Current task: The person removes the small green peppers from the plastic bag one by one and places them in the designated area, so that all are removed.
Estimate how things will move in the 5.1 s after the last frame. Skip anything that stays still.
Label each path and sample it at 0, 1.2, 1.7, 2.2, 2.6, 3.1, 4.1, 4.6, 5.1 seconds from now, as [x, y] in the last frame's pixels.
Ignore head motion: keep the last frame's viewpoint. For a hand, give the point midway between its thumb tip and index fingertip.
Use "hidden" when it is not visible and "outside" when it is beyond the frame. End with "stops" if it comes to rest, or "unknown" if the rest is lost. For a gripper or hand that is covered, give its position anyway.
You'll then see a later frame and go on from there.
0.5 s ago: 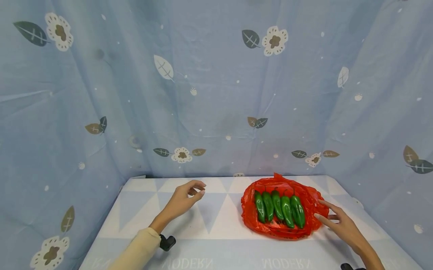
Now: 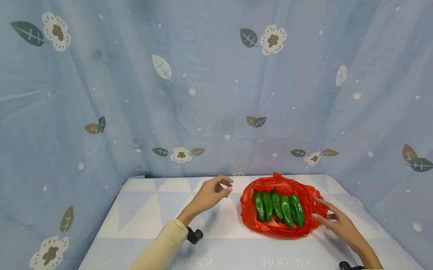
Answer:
left hand: [231, 187] [278, 195] [290, 199] [293, 198] [294, 200] [293, 199] [296, 200] [297, 207] [300, 202]

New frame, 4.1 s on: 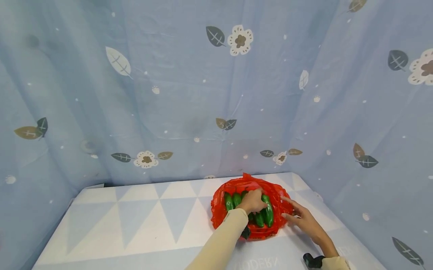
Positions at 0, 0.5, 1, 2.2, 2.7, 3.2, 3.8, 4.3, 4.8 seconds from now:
small green pepper: [268, 211] [268, 211] [270, 212] [268, 214] [266, 214] [263, 218] [263, 217] [250, 208] [229, 203]
left hand: [265, 200] [266, 207] [268, 202] [268, 197] [269, 199] [267, 203] [269, 200] [254, 191] [232, 185]

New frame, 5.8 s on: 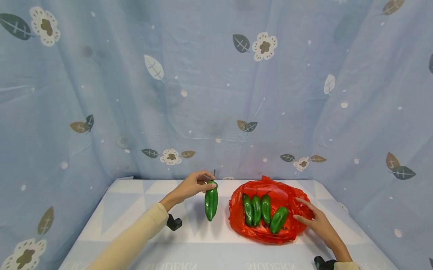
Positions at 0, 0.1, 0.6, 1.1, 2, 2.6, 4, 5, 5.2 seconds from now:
small green pepper: [211, 200] [208, 202] [194, 206] [179, 211] [156, 212] [147, 217] [143, 219] [144, 215] [144, 215]
left hand: [213, 184] [210, 185] [197, 188] [181, 193] [158, 193] [151, 198] [146, 201] [172, 187] [183, 188]

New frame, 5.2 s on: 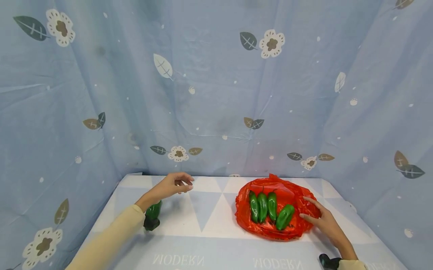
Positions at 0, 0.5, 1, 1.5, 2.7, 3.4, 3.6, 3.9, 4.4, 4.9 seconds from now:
left hand: [190, 185] [214, 190] [234, 195] [255, 198] [274, 199] [288, 203] [289, 204] [288, 207] [290, 211] [289, 211]

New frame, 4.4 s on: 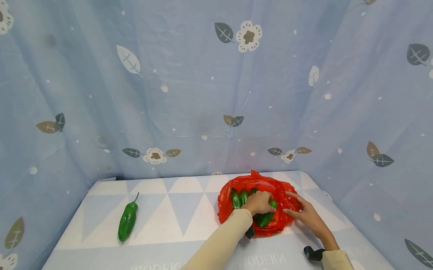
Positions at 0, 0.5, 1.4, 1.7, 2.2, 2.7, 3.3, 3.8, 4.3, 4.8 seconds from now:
small green pepper: [267, 214] [264, 214] [263, 212] [264, 209] [262, 204] [249, 200] [229, 192] [216, 196] [201, 197] [190, 201]
left hand: [273, 206] [271, 207] [271, 203] [272, 199] [269, 194] [257, 186] [234, 180] [221, 182] [206, 183] [193, 187]

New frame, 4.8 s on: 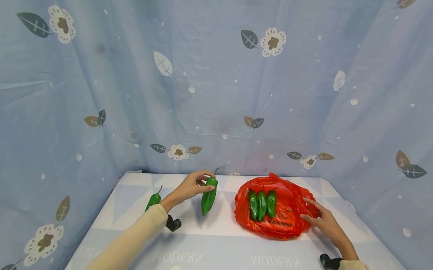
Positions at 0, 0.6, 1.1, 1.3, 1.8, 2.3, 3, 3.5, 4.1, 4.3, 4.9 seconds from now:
small green pepper: [209, 196] [190, 201] [176, 207] [172, 208] [167, 208] stops
left hand: [213, 183] [193, 187] [180, 193] [177, 194] [172, 194] [171, 195] [170, 196] [178, 187] [199, 183] [207, 183] [232, 187]

